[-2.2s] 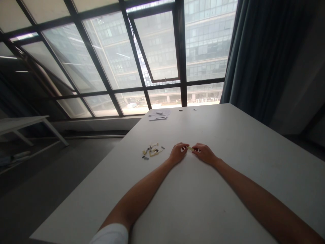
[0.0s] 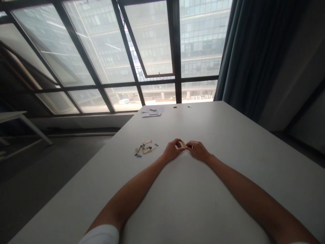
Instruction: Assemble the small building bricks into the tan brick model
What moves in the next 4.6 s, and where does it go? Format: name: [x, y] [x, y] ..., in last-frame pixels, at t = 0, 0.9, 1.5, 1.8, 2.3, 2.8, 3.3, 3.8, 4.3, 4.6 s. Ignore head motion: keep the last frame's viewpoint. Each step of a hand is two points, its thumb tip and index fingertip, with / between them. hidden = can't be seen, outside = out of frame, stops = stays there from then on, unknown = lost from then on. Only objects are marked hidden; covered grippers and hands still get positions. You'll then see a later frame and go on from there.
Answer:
right hand: [186, 147]/[186, 148] [186, 148]/[186, 149] [186, 148]/[186, 149] [186, 148]/[186, 149] [186, 148]/[186, 149] [186, 148]/[186, 149] [187, 149]/[184, 140] [186, 148]/[185, 141] [188, 144]/[187, 143] [187, 144]/[188, 144]

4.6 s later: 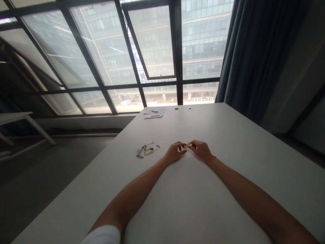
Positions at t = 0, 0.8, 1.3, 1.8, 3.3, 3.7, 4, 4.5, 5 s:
wide tan brick plate: [187, 145] [185, 145] [185, 145] [185, 146] [190, 140] [208, 132] [212, 134] [213, 137] [213, 137]
left hand: [186, 150]/[187, 146] [183, 146]/[183, 144] [183, 146]/[183, 144] [182, 146]/[184, 144] [181, 144]/[181, 139] [180, 144]/[182, 140] [180, 144]/[182, 140] [180, 145]/[183, 142] [180, 145]/[183, 143]
right hand: [188, 145]/[190, 146] [188, 146]/[188, 146] [188, 148]/[188, 147] [188, 148]/[188, 148] [192, 142]/[192, 142] [209, 133]/[210, 134] [213, 136]/[214, 136] [213, 138]/[215, 139] [213, 139]/[215, 139]

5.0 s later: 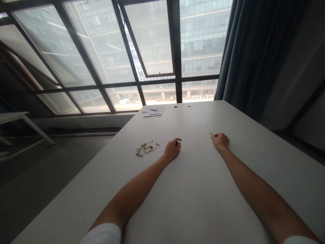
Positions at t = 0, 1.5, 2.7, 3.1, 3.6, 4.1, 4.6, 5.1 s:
long narrow tan brick: [148, 151] [148, 151] [148, 151] [148, 151] [148, 151] [148, 151] [151, 151] [161, 144]
left hand: [179, 143]/[182, 141] [183, 148]/[186, 147] [158, 133]/[158, 132] [149, 145]/[149, 144] [147, 150]/[147, 148] [147, 155]/[150, 151] [148, 153]/[151, 151] [158, 147]/[160, 146]
right hand: [212, 136]/[214, 137] [189, 146]/[188, 147] stops

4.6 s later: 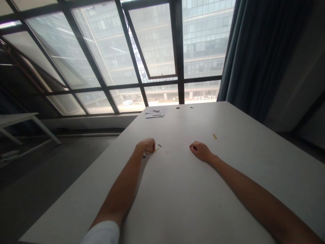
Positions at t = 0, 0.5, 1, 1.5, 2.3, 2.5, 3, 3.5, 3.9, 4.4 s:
long narrow tan brick: [153, 152] [163, 146] [186, 145] stops
left hand: [151, 154]/[153, 152] [161, 148]/[162, 147] [187, 145]/[186, 144] [189, 146]/[186, 146] [185, 145]/[185, 145] stops

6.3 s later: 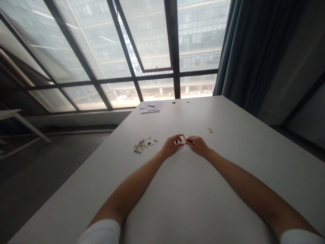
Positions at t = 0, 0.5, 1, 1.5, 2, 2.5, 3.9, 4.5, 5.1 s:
long narrow tan brick: [184, 138] [184, 138] [184, 138] [184, 138] [185, 138] [185, 138] [189, 130] [218, 124] [214, 130]
left hand: [184, 144]/[184, 136] [183, 144]/[184, 136] [183, 143]/[184, 136] [182, 143]/[184, 136] [182, 142]/[183, 136] [181, 142]/[183, 135] [180, 142]/[179, 129] [179, 143]/[180, 131] [179, 142]/[182, 132]
right hand: [186, 142]/[186, 143] [186, 142]/[186, 143] [186, 142]/[186, 144] [186, 142]/[186, 143] [186, 142]/[187, 142] [187, 141]/[187, 142] [193, 133]/[192, 134] [219, 127]/[219, 127] [218, 130]/[217, 130]

